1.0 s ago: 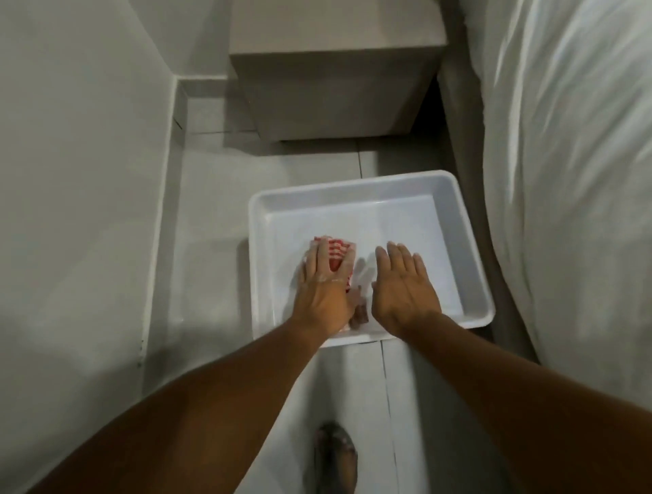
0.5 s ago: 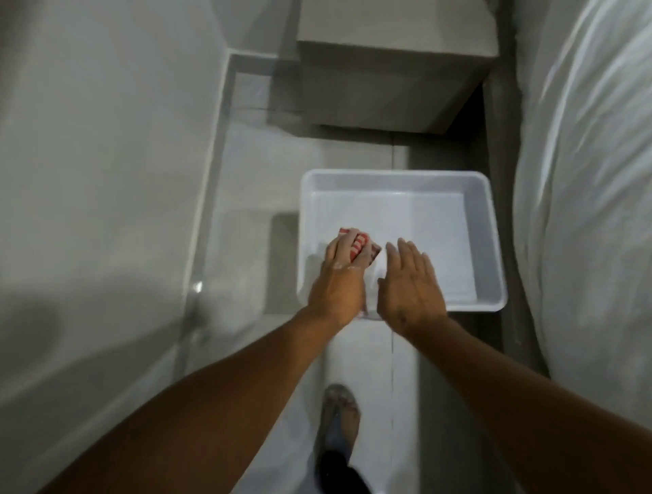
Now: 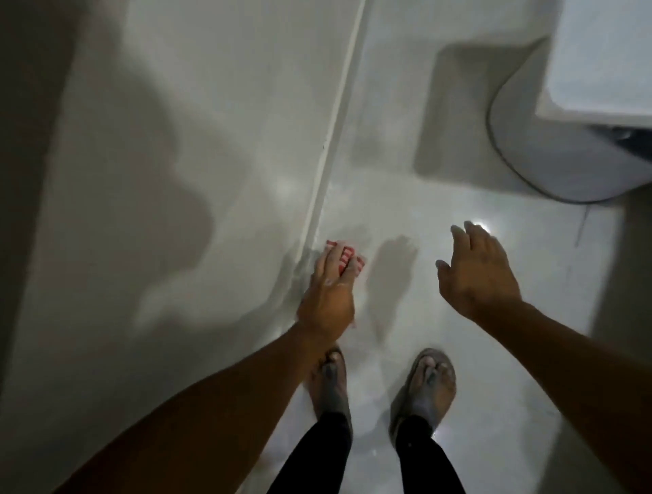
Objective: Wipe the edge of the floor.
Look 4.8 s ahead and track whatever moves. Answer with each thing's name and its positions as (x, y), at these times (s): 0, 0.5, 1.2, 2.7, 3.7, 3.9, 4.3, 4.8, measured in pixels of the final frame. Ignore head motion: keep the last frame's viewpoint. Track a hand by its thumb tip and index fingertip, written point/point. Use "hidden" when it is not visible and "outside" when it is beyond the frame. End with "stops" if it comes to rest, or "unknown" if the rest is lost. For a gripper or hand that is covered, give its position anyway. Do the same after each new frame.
red and white checkered rag: (342, 270) (321, 273) (342, 190) (350, 152) (324, 255) (319, 277) (341, 194) (373, 138)
left hand: (343, 311)/(353, 259) (328, 293)/(327, 258) (352, 217)/(345, 177) (366, 176)/(355, 136) (324, 272)/(330, 242) (321, 296)/(324, 269) (355, 201)/(346, 180) (385, 147)/(383, 123)
right hand: (442, 263)/(458, 229) (393, 263)/(415, 222) (399, 258)/(417, 220) stops

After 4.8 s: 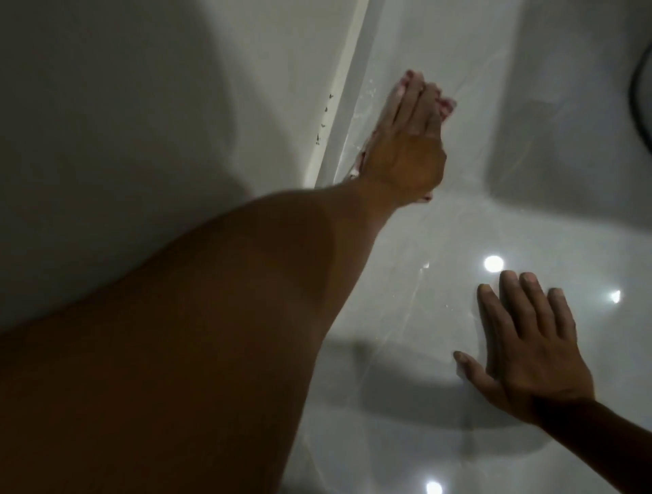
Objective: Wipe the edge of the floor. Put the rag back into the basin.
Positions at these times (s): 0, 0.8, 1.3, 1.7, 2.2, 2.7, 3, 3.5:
red and white checkered rag: (411, 127) (312, 352) (325, 306) (405, 211) (298, 404) (400, 176) (448, 333) hidden
left hand: (434, 143)/(430, 99) (321, 361)/(318, 325) (322, 325)/(324, 282) (409, 245)/(412, 194) (316, 418)/(311, 378) (417, 226)/(412, 158) (459, 418)/(457, 315) unknown
right hand: (460, 349)/(490, 281) (462, 351)/(490, 283) (460, 351)/(492, 282) (460, 351)/(495, 282) (460, 348)/(490, 284) (459, 345)/(485, 285) (574, 377)/(558, 297) unknown

